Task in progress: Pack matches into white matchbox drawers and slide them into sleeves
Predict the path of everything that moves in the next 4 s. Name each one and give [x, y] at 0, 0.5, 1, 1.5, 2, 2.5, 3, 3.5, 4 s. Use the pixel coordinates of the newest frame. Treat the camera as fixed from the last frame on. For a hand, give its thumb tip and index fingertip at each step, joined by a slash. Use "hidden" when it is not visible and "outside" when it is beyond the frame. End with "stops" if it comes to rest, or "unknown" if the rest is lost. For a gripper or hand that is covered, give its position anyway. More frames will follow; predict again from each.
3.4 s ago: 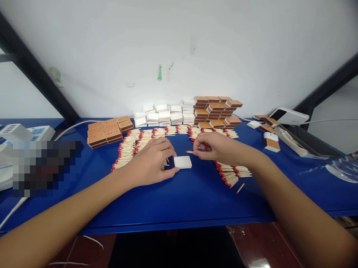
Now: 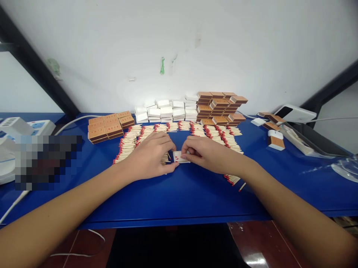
red-tipped match: hidden hidden hidden [202, 154] [195, 150] [183, 160] hidden hidden hidden
right hand: [182, 155]/[186, 158] [184, 157]/[187, 161] [184, 156]/[190, 161] [204, 151]/[209, 151] [196, 151]/[202, 153] [186, 158]/[189, 159] [202, 143]/[207, 145] [197, 145]/[207, 146] [199, 151]/[205, 149]

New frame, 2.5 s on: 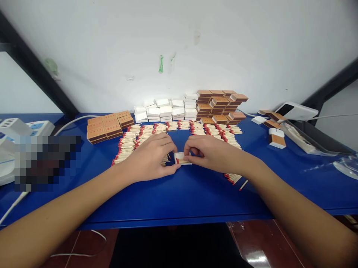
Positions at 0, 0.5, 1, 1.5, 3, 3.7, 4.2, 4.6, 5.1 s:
red-tipped match: hidden [203, 140] [202, 142] [202, 146] [193, 149] hidden hidden hidden hidden
small bunch of red-tipped matches: hidden hidden hidden hidden hidden [199, 146] [197, 147] [183, 157] [183, 156]
right hand: [186, 157]/[189, 158] [202, 142]/[207, 144] [197, 144]/[207, 145] [199, 149]/[205, 148] [192, 151]/[197, 152] [203, 146]/[205, 147] [200, 147]/[203, 149] [188, 154]/[192, 156] [186, 155]/[190, 158]

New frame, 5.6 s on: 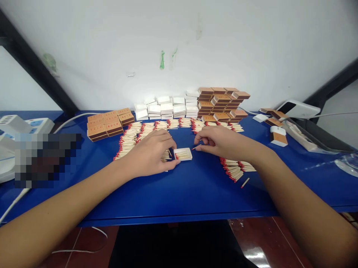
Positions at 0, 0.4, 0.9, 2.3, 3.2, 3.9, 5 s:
red-tipped match: hidden hidden hidden hidden [201, 144] [191, 144] hidden
right hand: [195, 147]/[198, 147] [200, 143]/[205, 145] [199, 141]/[203, 143] [205, 133]/[210, 138] [203, 143]/[213, 147] [191, 145]/[197, 147] [205, 138]/[206, 142]

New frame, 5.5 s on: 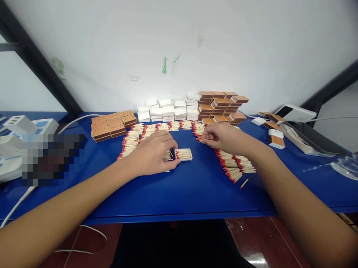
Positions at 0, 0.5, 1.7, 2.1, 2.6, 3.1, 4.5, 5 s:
small bunch of red-tipped matches: [202, 140] [203, 140] [183, 151] [183, 153] [183, 153] [183, 154] [183, 155] hidden
right hand: [203, 140]/[206, 143] [205, 141]/[204, 143] [186, 151]/[188, 153] [184, 152]/[185, 153] [188, 153]/[193, 156] [187, 153]/[191, 155] [184, 155]/[192, 158] [204, 138]/[210, 141]

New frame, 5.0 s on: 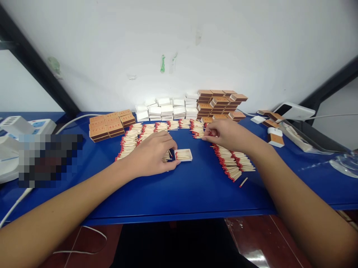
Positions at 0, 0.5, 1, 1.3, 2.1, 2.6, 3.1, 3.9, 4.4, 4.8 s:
small bunch of red-tipped matches: hidden hidden hidden hidden [199, 138] [200, 140] [198, 142] [182, 153] [182, 154] hidden
right hand: [204, 137]/[210, 140] [202, 140]/[204, 142] [203, 138]/[203, 141] [197, 139]/[201, 143] [202, 136]/[202, 139] [202, 139]/[201, 142] [198, 141]/[201, 142] [185, 151]/[188, 154] [186, 151]/[188, 154] [203, 138]/[201, 140]

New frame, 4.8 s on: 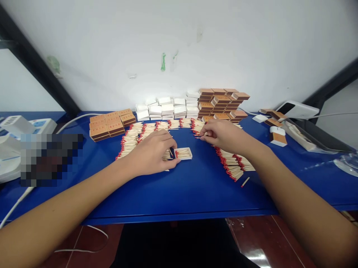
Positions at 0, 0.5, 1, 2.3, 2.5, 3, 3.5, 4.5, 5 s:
red-tipped match: [200, 137] [200, 137] [200, 136] [184, 151] [183, 151] hidden hidden hidden hidden
red-tipped match: hidden hidden hidden hidden hidden [198, 137] [199, 137] [194, 139] [182, 150]
right hand: [204, 137]/[203, 139] [202, 137]/[201, 139] [202, 136]/[201, 138] [187, 150]/[191, 153] [187, 149]/[190, 152] [199, 137]/[201, 140] [205, 137]/[206, 140] [196, 139]/[199, 142] [187, 148]/[188, 150]

